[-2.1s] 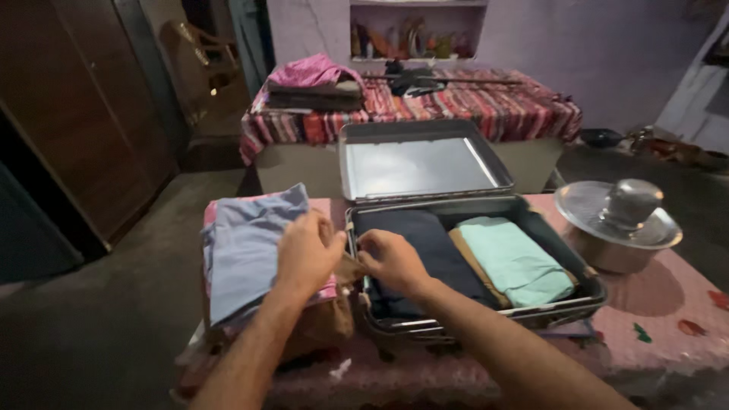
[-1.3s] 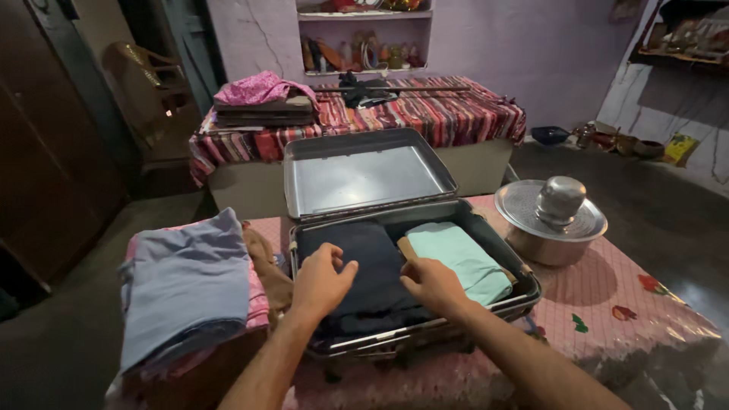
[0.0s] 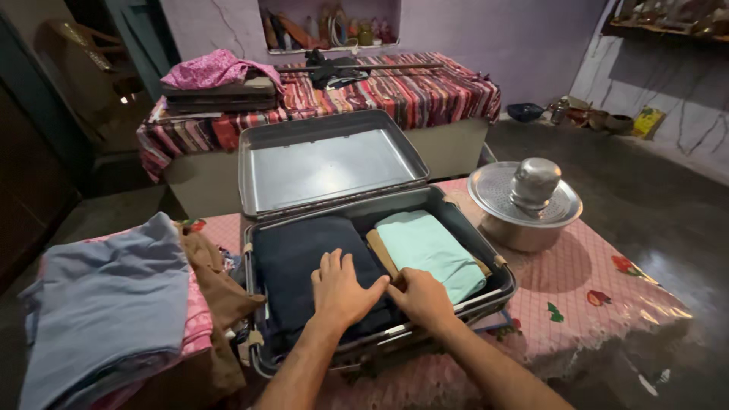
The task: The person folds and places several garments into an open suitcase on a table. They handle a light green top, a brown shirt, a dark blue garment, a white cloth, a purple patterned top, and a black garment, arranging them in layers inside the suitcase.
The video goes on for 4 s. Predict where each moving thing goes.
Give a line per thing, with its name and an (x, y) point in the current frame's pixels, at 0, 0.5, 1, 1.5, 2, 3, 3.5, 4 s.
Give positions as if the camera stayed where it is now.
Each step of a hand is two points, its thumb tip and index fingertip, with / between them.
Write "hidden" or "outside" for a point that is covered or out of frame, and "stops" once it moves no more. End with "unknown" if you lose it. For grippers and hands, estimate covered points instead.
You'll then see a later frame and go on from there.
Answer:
mint green top: (428, 253) (428, 253) (428, 253) (428, 253) (417, 257) (415, 246) (370, 253) (263, 261)
left hand: (384, 280)/(345, 255) (386, 270)/(360, 256) (404, 277)/(394, 243) (408, 277)/(391, 247) (404, 270)/(391, 248) (382, 250)/(386, 196) (360, 255)/(362, 223) (259, 251)/(270, 226)
right hand: (387, 286)/(399, 287) (392, 286)/(400, 287) (395, 284)/(403, 284) (420, 243)/(435, 230) (427, 253)/(444, 228) (427, 229)/(415, 213) (407, 199)/(375, 192) (321, 189)/(283, 163)

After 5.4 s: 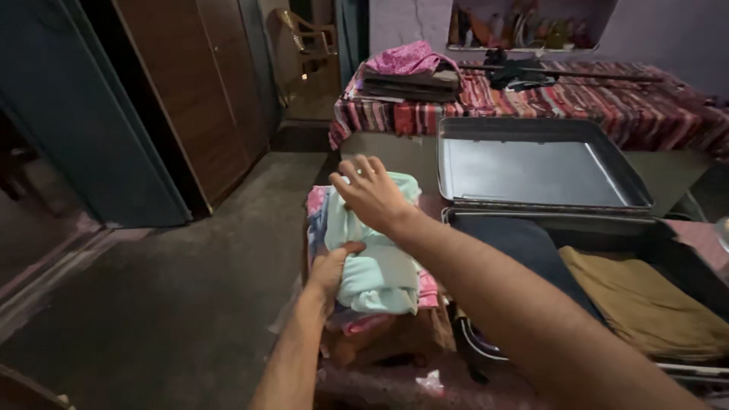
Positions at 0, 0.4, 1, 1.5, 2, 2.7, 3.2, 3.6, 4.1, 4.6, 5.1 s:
left hand: (355, 246)/(365, 249) (354, 248)/(361, 247) (403, 208)/(371, 171) (415, 215)/(397, 207) (405, 199)/(389, 193) (418, 233)/(386, 200) (519, 240)/(483, 221) (573, 310)/(535, 263) (589, 315)/(573, 267) (644, 352)/(600, 303) (638, 358)/(598, 304)
right hand: (350, 199)/(339, 178) (339, 205)/(354, 177) (351, 235)/(356, 198) (354, 231)/(360, 201) (360, 230)/(357, 206) (583, 219)/(583, 207) (682, 280)/(687, 273) (639, 317)/(666, 304) (651, 307)/(688, 301) (667, 313)/(686, 309) (684, 310)/(682, 310)

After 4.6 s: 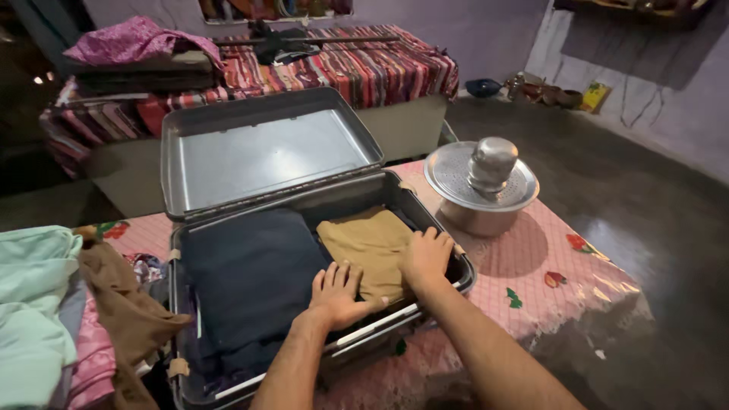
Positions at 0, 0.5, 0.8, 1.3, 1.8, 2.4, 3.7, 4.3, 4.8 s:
folded mustard brown garment: (369, 251) (369, 251) (369, 251) (370, 244) (389, 228) (553, 320) (576, 303) (562, 317) (562, 317)
left hand: (386, 304)/(356, 267) (384, 311)/(357, 268) (384, 310)/(358, 268) (384, 307)/(361, 269) (353, 226)/(337, 173) (485, 303)/(494, 267) (522, 284)/(526, 262) (505, 287)/(500, 272) (356, 303)/(328, 292)
right hand: (407, 252)/(419, 243) (419, 244)/(420, 243) (420, 242)/(422, 241) (403, 240)/(401, 229) (405, 184)/(403, 170) (562, 203)/(531, 187) (572, 250)/(566, 244) (525, 238)/(526, 229) (401, 292)/(406, 276)

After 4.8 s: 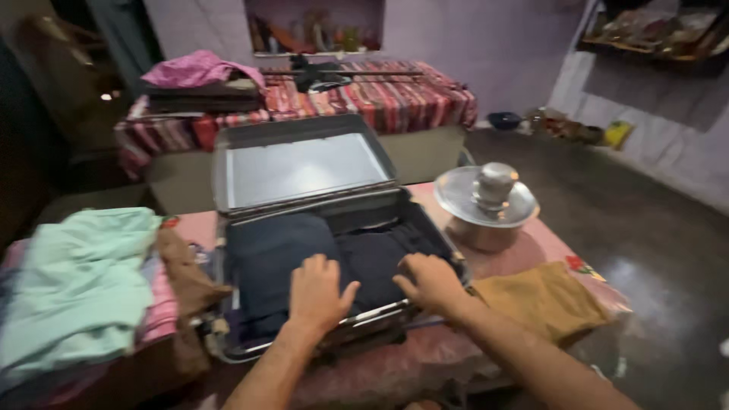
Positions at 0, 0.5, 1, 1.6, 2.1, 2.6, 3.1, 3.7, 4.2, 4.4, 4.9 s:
folded dark navy garment: (279, 264) (279, 264) (286, 270) (285, 262) (285, 263) (282, 255) (258, 233) (310, 214) (374, 215) (403, 220) (474, 203)
left hand: (356, 286)/(334, 275) (310, 299)/(270, 276) (310, 303)/(271, 277) (306, 293)/(269, 278) (309, 296)/(267, 277) (305, 287)/(262, 269) (286, 278)/(249, 267) (301, 279)/(257, 249) (342, 228)/(329, 201) (366, 215)/(356, 197) (437, 185)/(427, 166)
right hand: (395, 280)/(401, 269) (323, 298)/(353, 274) (327, 281)/(352, 287) (322, 285)/(339, 269) (323, 284)/(340, 267) (323, 277)/(334, 261) (299, 239)/(302, 213) (352, 194)/(348, 161) (421, 180)/(412, 145) (453, 184)/(450, 145) (549, 180)/(538, 168)

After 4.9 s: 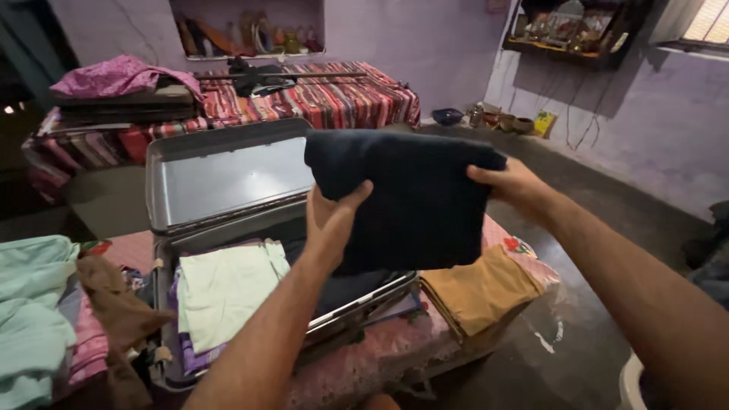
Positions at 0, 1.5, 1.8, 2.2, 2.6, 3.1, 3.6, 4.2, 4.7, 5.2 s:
folded dark navy garment: (404, 199) (496, 284) stops
left hand: (369, 185)/(359, 167) (482, 273)/(425, 242) (478, 268)/(427, 227) (371, 278)/(328, 235) (286, 310)/(243, 291) (281, 296)/(256, 305) (254, 314)/(213, 299) (261, 336)/(194, 303) (261, 325)/(204, 312) (253, 321)/(209, 298)
right hand: (471, 171)/(463, 160) (524, 229)/(530, 223) (461, 212)/(461, 205) (366, 245)/(367, 236) (289, 310)/(301, 303) (284, 305)/(299, 308) (276, 310)/(303, 315) stops

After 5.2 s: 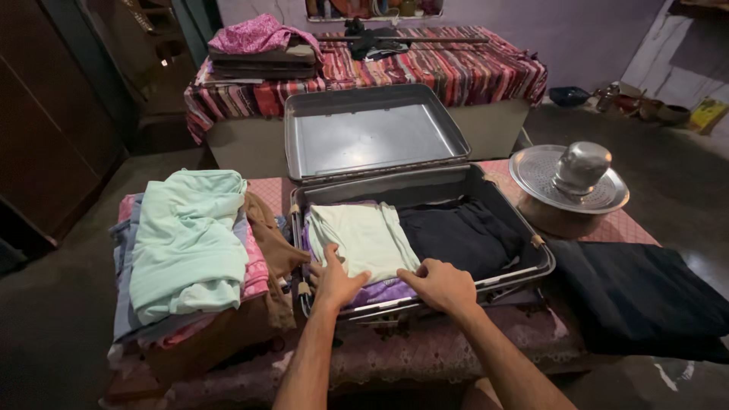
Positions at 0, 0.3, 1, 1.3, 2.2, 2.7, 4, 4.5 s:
folded off-white cloth: (360, 240) (362, 241) (354, 237) (354, 233) (371, 211) (431, 225) (664, 291) (635, 295)
left hand: (367, 275)/(330, 245) (351, 259)/(339, 257) (336, 253)/(328, 256) (339, 241)/(334, 242) (368, 247)/(311, 216) (365, 219)/(366, 214) (619, 236)/(589, 224) (641, 308)/(610, 268)
right hand: (398, 274)/(421, 281) (399, 273)/(423, 279) (370, 274)/(387, 238) (363, 266)/(352, 234) (380, 184)/(368, 169) (435, 171)/(432, 168) (710, 242)/(709, 246) (616, 273)/(632, 254)

